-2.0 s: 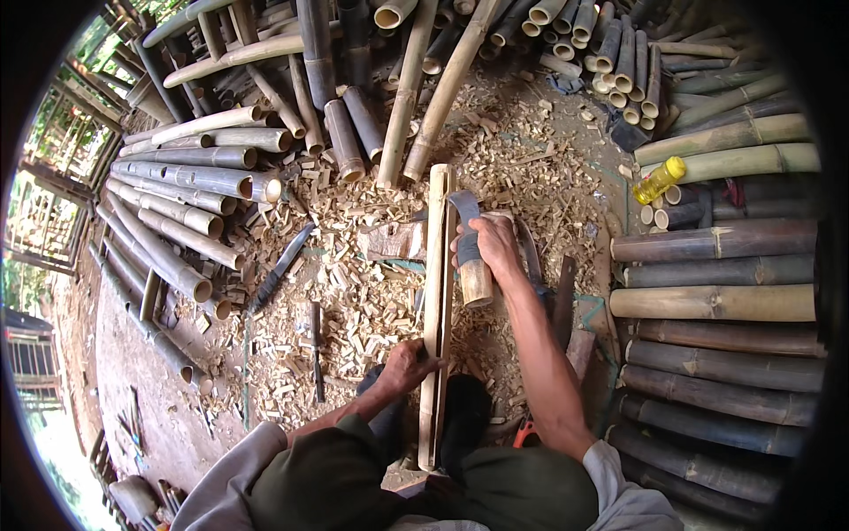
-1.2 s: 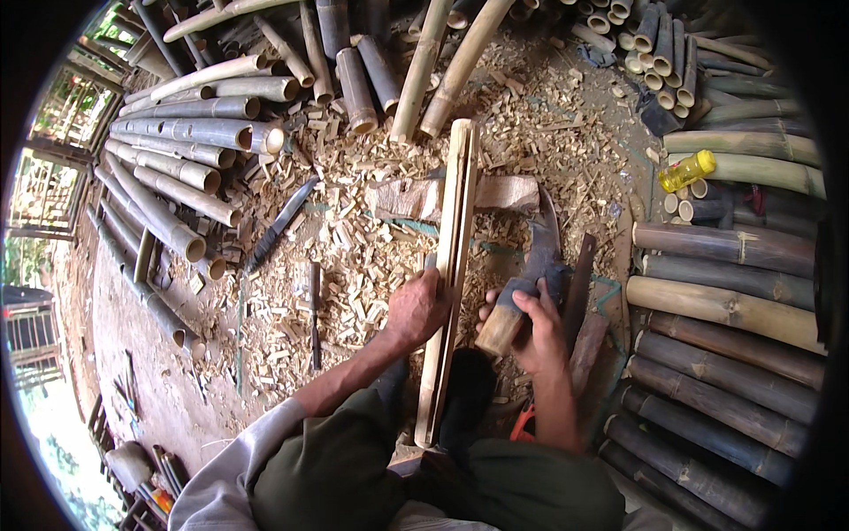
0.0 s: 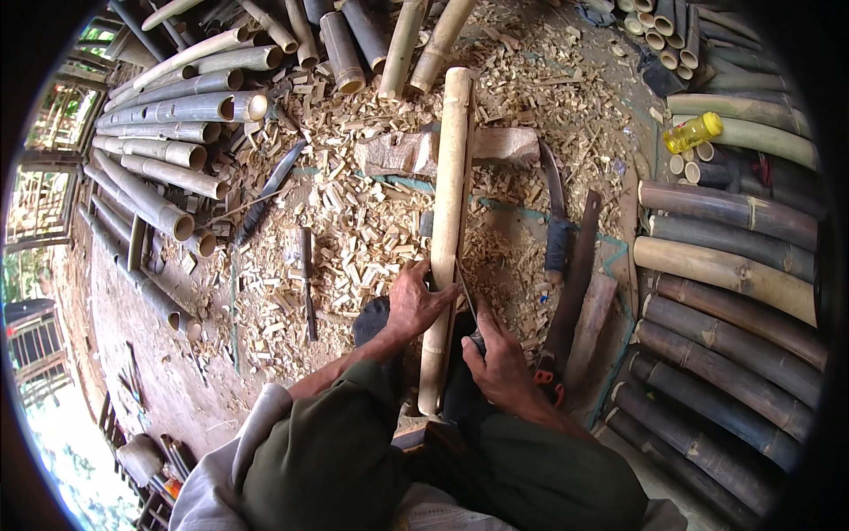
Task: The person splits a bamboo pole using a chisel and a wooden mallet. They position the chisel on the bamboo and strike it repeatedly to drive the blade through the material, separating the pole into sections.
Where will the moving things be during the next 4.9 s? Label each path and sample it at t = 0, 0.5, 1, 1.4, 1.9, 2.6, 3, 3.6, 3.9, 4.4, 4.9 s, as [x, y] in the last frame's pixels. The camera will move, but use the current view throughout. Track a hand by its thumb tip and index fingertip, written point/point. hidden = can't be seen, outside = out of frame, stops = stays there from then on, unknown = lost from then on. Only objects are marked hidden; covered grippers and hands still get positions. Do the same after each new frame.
pale bamboo pole with a lengthwise slot: [446, 239] [445, 238] [444, 236] [441, 240] [440, 239] [441, 257] [444, 255] [441, 255] [443, 253] [442, 234] [447, 226]
curved knife with a wrapped wooden handle: [475, 332] [462, 287] [471, 245] [473, 198] [480, 187] [480, 207] [499, 178] [476, 202] [480, 161] [483, 305] [477, 314]
left hand: [456, 288]/[438, 271] [452, 287]/[433, 272] [455, 287]/[430, 276] [452, 294]/[434, 281] [451, 295]/[439, 281] [455, 308]/[425, 289] [465, 300]/[431, 284] [456, 306]/[425, 285] [459, 302]/[427, 280] [452, 295]/[443, 274] [455, 287]/[447, 265]
right hand: [468, 341]/[481, 300] [451, 292]/[464, 270] [459, 245]/[470, 227] [457, 193]/[475, 181] [476, 174]/[474, 178] [471, 203]/[481, 203] [484, 164]/[486, 166] [466, 197]/[478, 191] [470, 143]/[477, 145] [470, 311]/[470, 300] [466, 321]/[474, 317]

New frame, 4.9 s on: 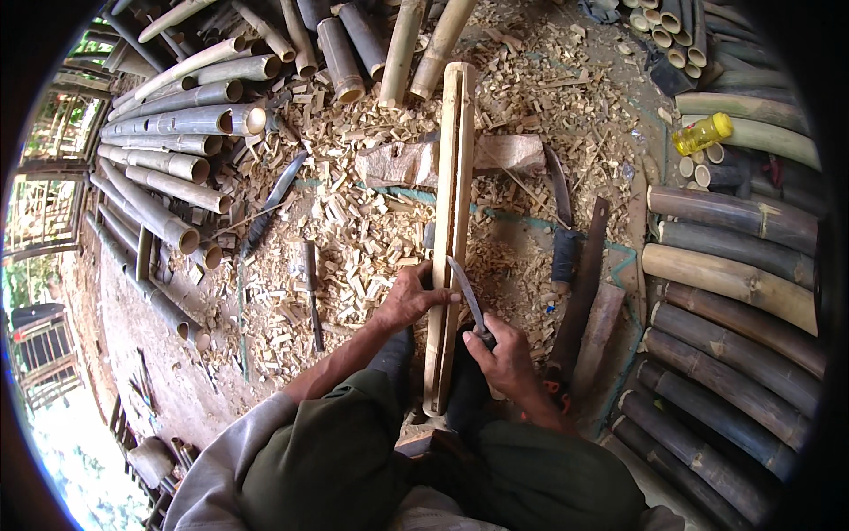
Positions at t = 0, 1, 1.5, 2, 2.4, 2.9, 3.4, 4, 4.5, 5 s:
pale bamboo pole with a lengthwise slot: [450, 239] [447, 236] [455, 239] [450, 240] [449, 239] [447, 237] [448, 267] stops
curved knife with a wrapped wooden handle: [480, 328] [473, 183] [512, 151] [488, 331] [484, 320] [481, 248] [481, 291] [487, 215] [502, 186] [505, 170]
left hand: [459, 300]/[451, 276] [458, 296]/[448, 277] [463, 297]/[452, 275] [465, 301]/[440, 275] [467, 300]/[440, 284] [462, 299]/[437, 285] [464, 335]/[430, 307] [464, 297]/[429, 274] [466, 301]/[431, 277] [465, 302]/[432, 270]
right hand: [469, 336]/[478, 330] [459, 177]/[477, 166] [498, 134]/[499, 142] [476, 330]/[477, 302] [475, 310]/[473, 296] [471, 228]/[468, 228] [467, 284]/[468, 273] [477, 197]/[473, 196] [484, 164]/[482, 172] [496, 145]/[490, 149]

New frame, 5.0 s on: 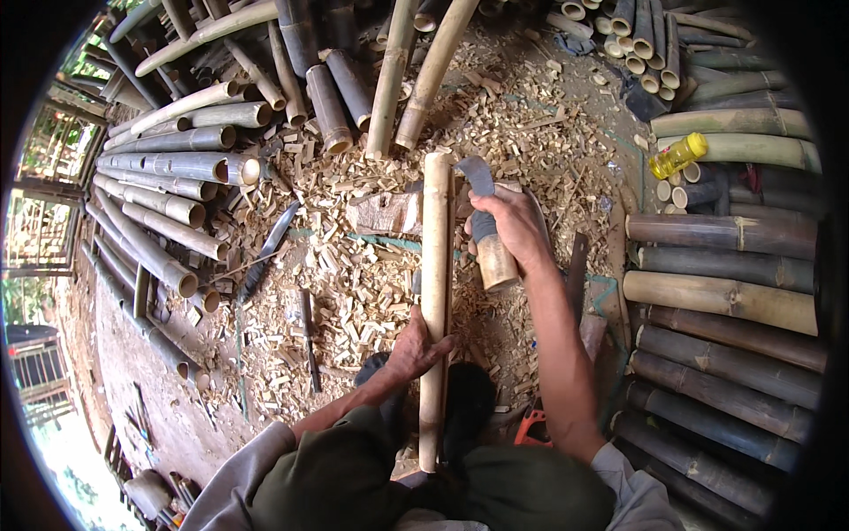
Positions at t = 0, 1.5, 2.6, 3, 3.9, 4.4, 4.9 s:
pale bamboo pole with a lengthwise slot: [435, 308] [426, 319] [424, 321] [431, 322] [430, 289] stops
curved knife with a wrapped wooden handle: [484, 222] [450, 270] [455, 235] [467, 238] [492, 349] stops
dark metal chisel: [310, 340] [310, 340] [310, 340] [310, 340] [310, 340] [302, 299] [301, 337]
wooden club mallet: [593, 342] [593, 342] [593, 342] [593, 342] [593, 342] [593, 342] [584, 365]
left hand: [453, 344]/[421, 315] [460, 345]/[427, 328] [454, 343]/[424, 323] [457, 342]/[436, 318] [446, 385]/[427, 361] [333, 290]/[317, 291] [299, 317]/[293, 318]
right hand: [475, 199]/[470, 201] [454, 273]/[468, 236] [450, 228]/[453, 224] [467, 211]/[461, 204] [484, 343]/[505, 314] [503, 339]/[529, 309] [587, 349]/[619, 338]

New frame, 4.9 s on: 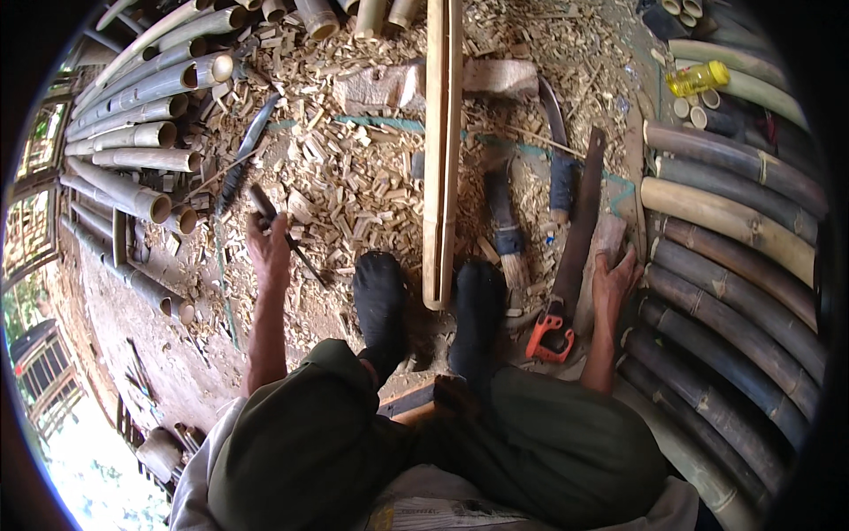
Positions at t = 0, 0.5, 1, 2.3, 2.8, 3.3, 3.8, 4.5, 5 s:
pale bamboo pole with a lengthwise slot: [443, 139] [443, 139] [443, 139] [443, 139] [443, 139] [428, 99] [440, 105] hidden hidden
dark metal chisel: [285, 235] [341, 156] [564, 163] [523, 203] [428, 232] [272, 190] stops
wooden club mallet: [604, 265] [604, 273] [631, 245] [719, 213] [624, 275] stops
left hand: [283, 213]/[276, 217] [331, 107]/[341, 110] [572, 174]/[539, 179] [539, 219]/[520, 208] [454, 234]/[451, 216] [441, 156]/[431, 149] [455, 162]/[449, 150] unknown
right hand: [602, 252]/[634, 245] [597, 269]/[617, 261] [617, 266]/[640, 217] [665, 252]/[758, 191] [599, 270]/[641, 260] [507, 221]/[526, 198] [495, 232]/[515, 204] [758, 342]/[735, 294] unknown

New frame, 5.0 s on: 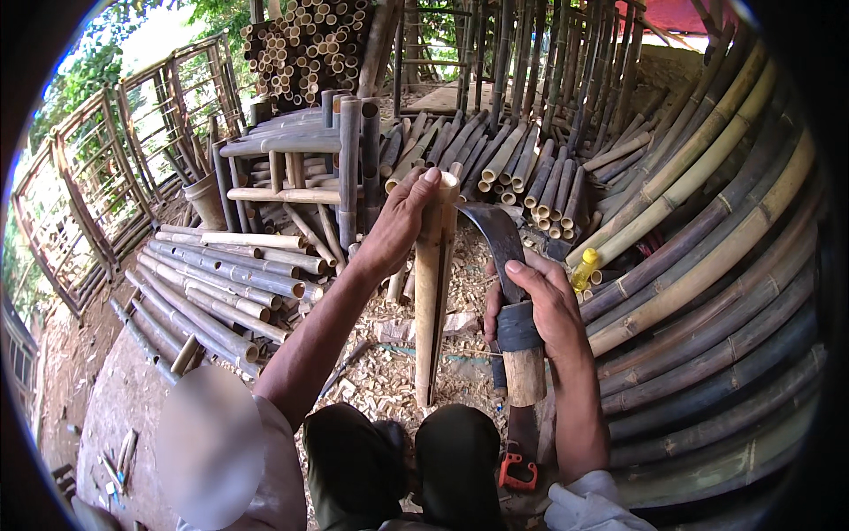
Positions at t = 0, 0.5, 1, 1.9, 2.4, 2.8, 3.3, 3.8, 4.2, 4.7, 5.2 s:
pale bamboo pole with a lengthwise slot: [432, 279] [417, 274] [390, 278] [389, 274] [406, 277] [396, 285] [371, 291] [336, 306] [324, 321] [333, 421] [328, 381]
curved knife with a wrapped wooden handle: [516, 312] [479, 336] [449, 375] [496, 360] [451, 239] [429, 265] [417, 353] [439, 409] [473, 391] [464, 387] [474, 396]
left hand: [430, 172]/[445, 188] [405, 160]/[420, 178] [352, 149]/[373, 165] [339, 157]/[356, 170] [408, 166]/[409, 173] [389, 162]/[391, 172] [323, 159]/[325, 178] [256, 197]/[270, 201] [343, 334]/[332, 331] [312, 414]/[320, 424] [325, 391]/[335, 400]
right hand: [511, 262]/[490, 270] [470, 306]/[458, 315] [443, 362]/[437, 370] [489, 361]/[480, 358] [472, 260]/[450, 212] [458, 281]/[429, 243] [434, 366]/[416, 341] [458, 421]/[441, 403] [480, 409]/[477, 382] [471, 387]/[466, 385] [464, 370]/[459, 369]

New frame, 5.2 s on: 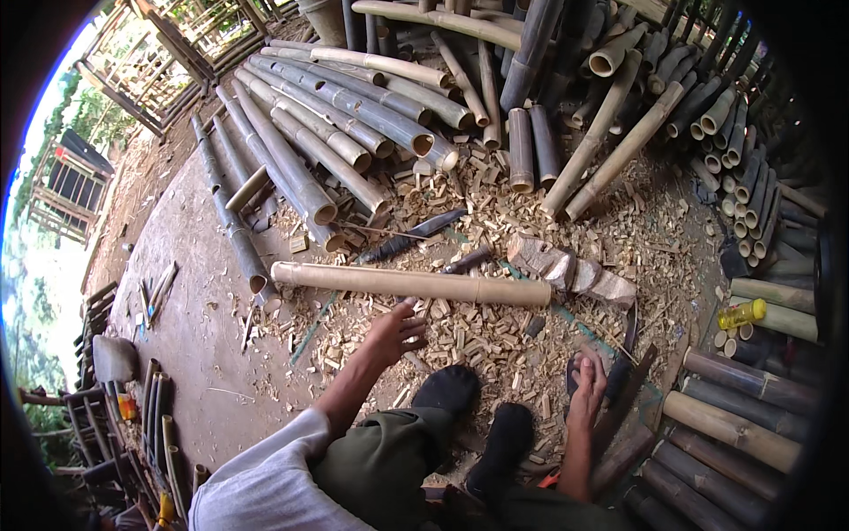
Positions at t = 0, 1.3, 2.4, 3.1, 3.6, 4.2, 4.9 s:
pale bamboo pole with a lengthwise slot: [411, 284] [411, 284] [472, 327] [418, 227] [446, 287] [448, 325] [445, 322]
greenish-tan whole bamboo pole: hidden [686, 309] [707, 331] [718, 370] [737, 366] [744, 383] [742, 373]
left hand: [404, 295]/[412, 306] [485, 353]/[496, 297] [480, 349]/[481, 322] [265, 168]/[288, 167] [321, 229]/[340, 232] [330, 287]/[353, 289] [316, 285]/[336, 282]
right hand: [586, 359]/[579, 348] [628, 332]/[639, 325] [690, 315]/[688, 313] [697, 358]/[698, 351] [738, 351]/[736, 344] [733, 372]/[740, 355] [729, 349]/[722, 346]

